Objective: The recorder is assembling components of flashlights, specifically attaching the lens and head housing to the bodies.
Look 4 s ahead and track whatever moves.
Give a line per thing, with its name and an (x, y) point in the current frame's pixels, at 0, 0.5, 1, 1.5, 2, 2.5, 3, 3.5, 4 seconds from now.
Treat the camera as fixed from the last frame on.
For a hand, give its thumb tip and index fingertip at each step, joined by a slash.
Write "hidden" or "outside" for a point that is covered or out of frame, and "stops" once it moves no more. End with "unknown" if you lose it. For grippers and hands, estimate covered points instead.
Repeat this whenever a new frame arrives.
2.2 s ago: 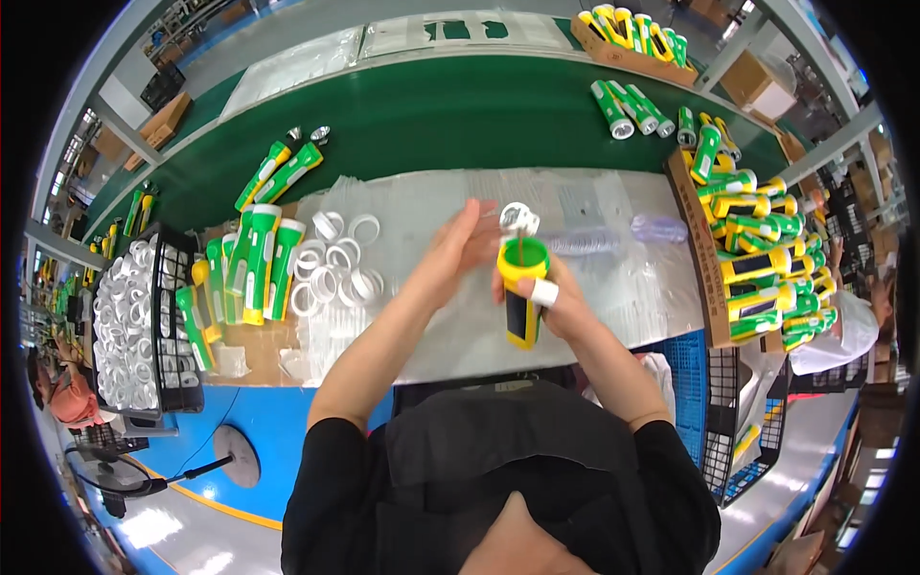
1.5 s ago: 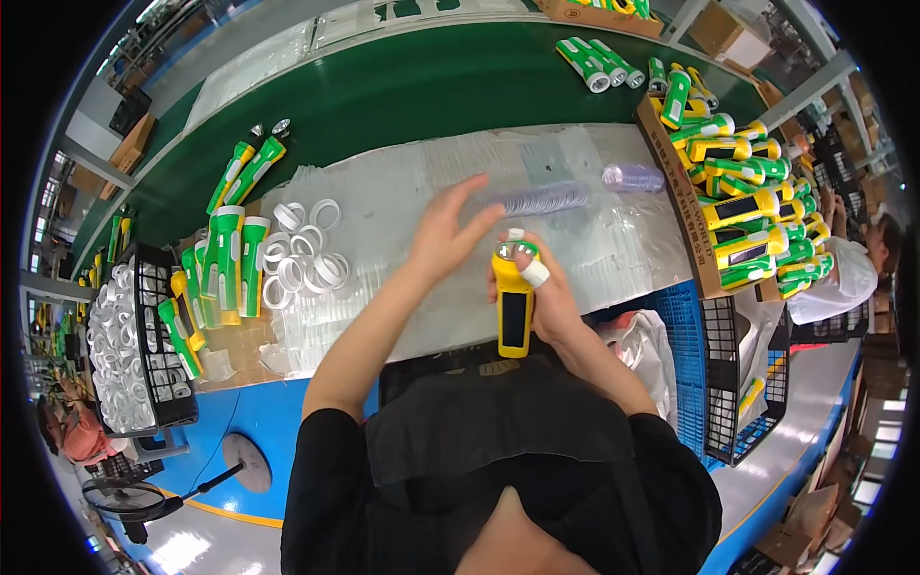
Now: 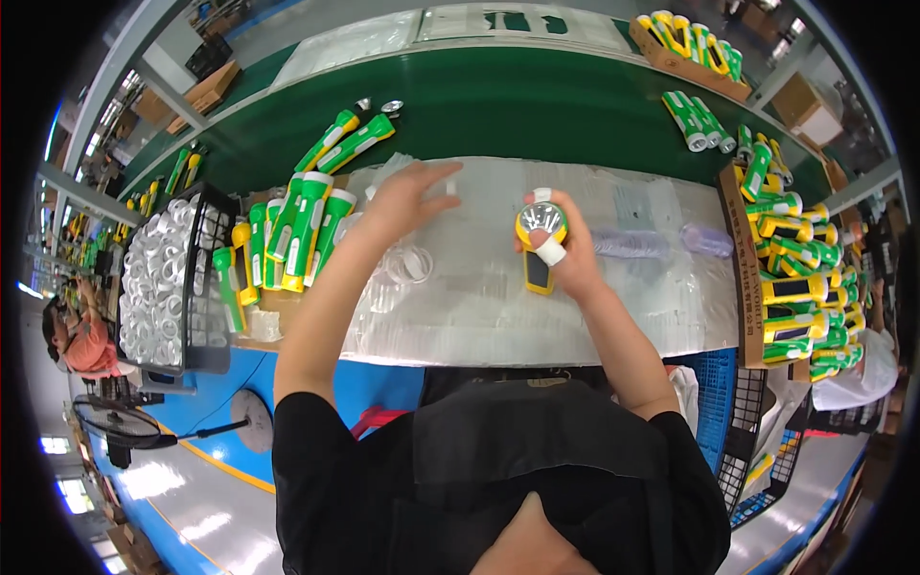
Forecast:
yellow and green flashlight: (540, 250) (552, 254) (565, 263) (562, 262) (562, 269) (562, 269) (558, 267) (562, 290) (560, 224)
white plastic ring: hidden (541, 213) (584, 223) (577, 207) (581, 216) (579, 219) (575, 218) (606, 229) (607, 199)
left hand: (454, 214)/(454, 180) (541, 252)/(543, 219) (577, 264)/(581, 227) (582, 248)/(579, 216) (584, 252)/(587, 221) (582, 248)/(581, 217) (578, 248)/(581, 220) (569, 302)/(588, 276) (567, 256)/(567, 232)
right hand: (529, 229)/(530, 199) (534, 238)/(534, 196) (602, 244)/(581, 203) (577, 219)/(610, 194) (570, 236)/(598, 207) (569, 229)/(601, 201) (584, 235)/(602, 207) (614, 229)/(598, 205) (598, 179)/(587, 179)

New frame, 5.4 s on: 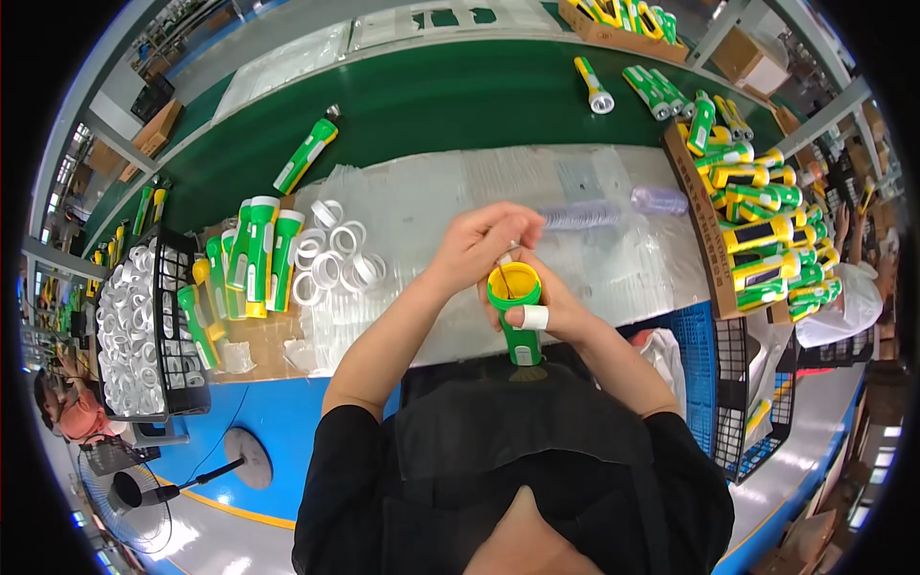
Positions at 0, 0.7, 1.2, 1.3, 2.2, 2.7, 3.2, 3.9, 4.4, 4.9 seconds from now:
yellow and green flashlight: (519, 313) (555, 302) (534, 307) (523, 311) (490, 231) (494, 236) (495, 240) (505, 251) stops
white plastic ring: hidden hidden hidden hidden hidden (431, 199) (486, 200) (513, 210) (516, 214) (533, 210)
left hand: (515, 220)/(529, 203) (529, 226)/(528, 193) (498, 275)/(523, 246) (489, 278)/(514, 250) (385, 228)/(389, 199) (436, 234)/(436, 216) (480, 241)/(480, 213) (521, 244)/(517, 209) (524, 242)/(519, 214) (538, 238)/(534, 210)
right hand: (506, 306)/(492, 261) (560, 256)/(539, 240) (525, 274)/(503, 254) (508, 280)/(489, 261) (495, 208)/(488, 182) (489, 214)/(486, 185) (478, 233)/(476, 182) (533, 221)/(518, 196) (550, 218)/(536, 207) (540, 227)/(545, 198)

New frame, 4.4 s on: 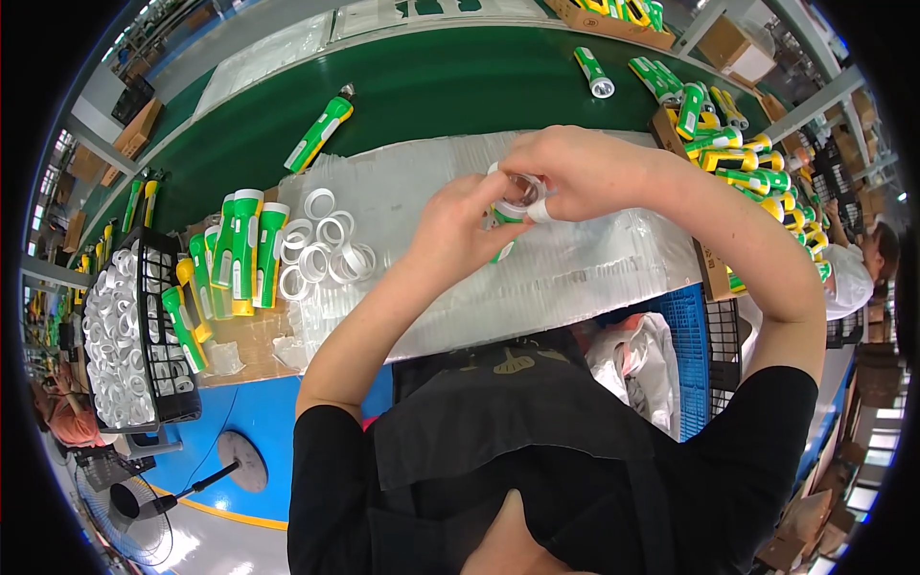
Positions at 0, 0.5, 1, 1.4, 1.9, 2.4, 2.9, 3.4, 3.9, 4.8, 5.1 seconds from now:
yellow and green flashlight: (507, 227) (513, 235) (509, 237) (511, 237) (512, 232) (501, 166) (560, 61) (582, 67) stops
yellow and green flashlight: (319, 134) (319, 134) (319, 134) (319, 134) (319, 134) (319, 134) (348, 102) (501, 192) (547, 302) (558, 268) (504, 266)
white plastic ring: (519, 191) (533, 180) (523, 175) (519, 173) (521, 177) (519, 145) (575, 96) (594, 83) stops
left hand: (520, 224)/(515, 195) (535, 219)/(532, 191) (533, 214)/(528, 186) (526, 210)/(518, 181) (521, 216)/(522, 173) (504, 212)/(493, 182) (359, 135)/(341, 111) (469, 184)/(457, 158) (501, 233)/(525, 242) (498, 245)/(517, 212) (470, 249)/(494, 222)
right hand: (548, 198)/(534, 187) (537, 208)/(541, 179) (535, 206)/(542, 157) (516, 188)/(552, 156) (522, 199)/(533, 166) (516, 147)/(507, 144) (564, 86)/(581, 77) (480, 189)/(486, 168) (499, 276)/(488, 251) (517, 252)/(499, 232) (477, 251)/(462, 230)

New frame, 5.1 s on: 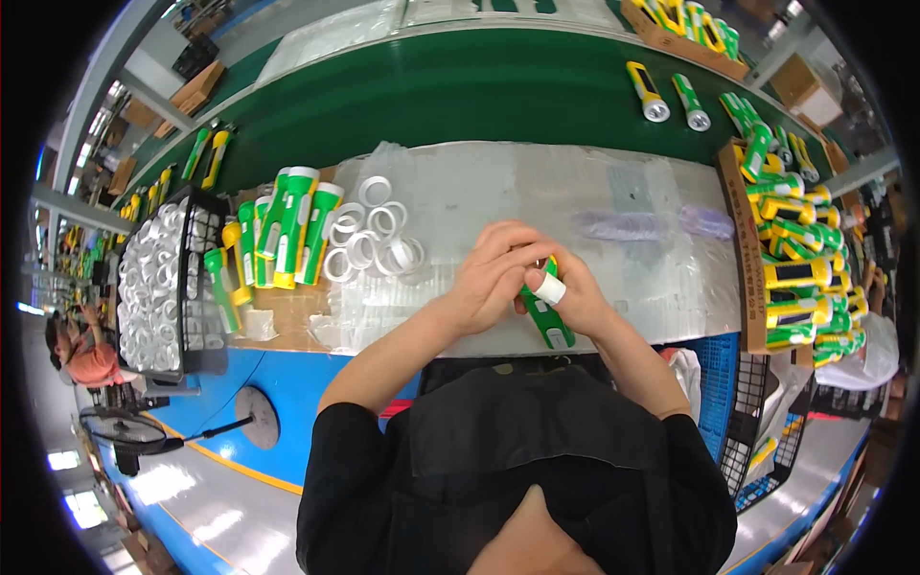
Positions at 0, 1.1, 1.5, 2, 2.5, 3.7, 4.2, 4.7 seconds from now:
yellow and green flashlight: (546, 306) (553, 231) (564, 244) (561, 241) (562, 241) (602, 90) (650, 93) (650, 93)
green flashlight with white rim: (293, 224) (293, 224) (293, 224) (293, 224) (293, 224) (293, 224) (305, 241) (554, 66)
green flashlight with white rim: (275, 216) (275, 216) (275, 216) (275, 216) (275, 216) (275, 216) (279, 211) (409, 97)
white plastic ring: hidden (556, 189) (593, 203) (583, 191) (586, 200) (620, 113) (641, 98) (641, 98)
left hand: (519, 266)/(547, 243) (533, 225)/(537, 193) (571, 237)/(573, 196) (575, 228)/(573, 193) (575, 224)/(572, 190) (309, 225)/(279, 192) (303, 222)/(293, 211) (395, 102)/(412, 87)
right hand: (526, 269)/(514, 244) (544, 214)/(545, 155) (591, 222)/(577, 185) (575, 207)/(607, 185) (572, 201)/(588, 171) (620, 115)/(637, 104) (329, 208)/(299, 205) (561, 84)/(573, 74)

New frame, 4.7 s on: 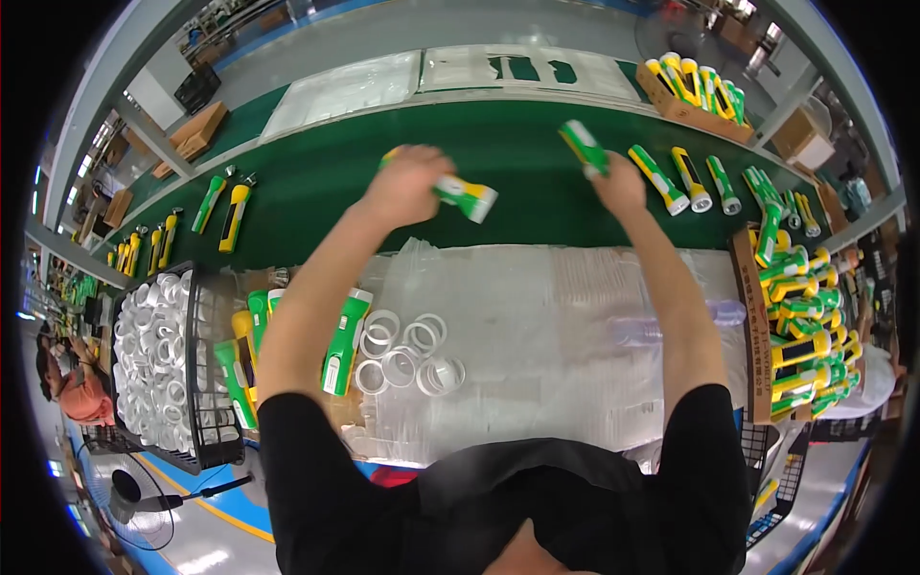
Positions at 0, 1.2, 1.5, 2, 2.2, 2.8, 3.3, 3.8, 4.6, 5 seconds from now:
green flashlight with white rim: (586, 149) (682, 196) stops
green flashlight with white rim: (443, 185) (642, 169) stops
green flashlight with white rim: (346, 341) (352, 274) (556, 158) (610, 166) (616, 172) (642, 197) (677, 234) stops
green flashlight with white rim: (260, 313) (285, 288) (417, 170) (587, 166) stops
yellow and green flashlight with white rim: (277, 302) (308, 308) (423, 212) (521, 178) stops
yellow and green flashlight: (234, 217) (234, 217) (234, 217) (234, 217) (246, 207) (494, 335) (598, 478) (637, 457) (624, 455) (594, 472)
left hand: (426, 188)/(446, 173) (323, 314)/(308, 292) (412, 222)/(429, 202) (393, 152)/(408, 130) (274, 201)/(253, 185) (516, 337)/(508, 284) (581, 389)/(591, 354) (637, 372)/(636, 329) (591, 418)/(614, 395) (576, 427)/(599, 404)
right hand: (592, 169)/(603, 157) (398, 277)/(383, 256) (553, 167)/(563, 158) (605, 168)/(614, 152) (579, 176)/(579, 157) (530, 269)/(518, 263) (570, 455)/(559, 404) (624, 411)/(610, 382) (607, 429)/(587, 391) (580, 432)/(565, 387)

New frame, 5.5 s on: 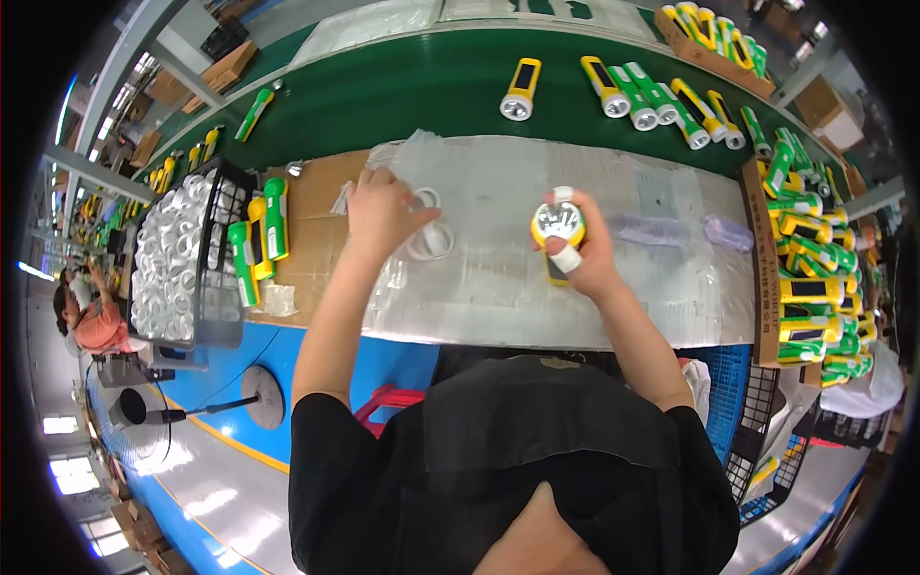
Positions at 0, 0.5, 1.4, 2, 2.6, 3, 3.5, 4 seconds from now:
yellow and green flashlight: (558, 247) (565, 241) (589, 256) (585, 256) (581, 247) (572, 244) (623, 94) (603, 94)
green flashlight body: (276, 217) (276, 217) (276, 217) (276, 217) (276, 217) (276, 217) (276, 217) (328, 162)
white plastic ring: hidden (534, 188) (608, 218) (602, 204) (607, 202) (624, 221) (655, 123) (619, 120)
left hand: (425, 214)/(411, 203) (526, 221)/(522, 203) (593, 250)/(605, 211) (601, 244)/(604, 209) (601, 239)/(607, 189) (581, 237)/(584, 191) (341, 179)/(310, 157) (347, 185)/(325, 159)
right hand: (546, 239)/(551, 198) (533, 240)/(542, 200) (622, 235)/(599, 194) (605, 223)/(628, 195) (594, 220)/(613, 187) (604, 196)/(593, 176) (653, 115)/(662, 111) (532, 138)/(530, 127)

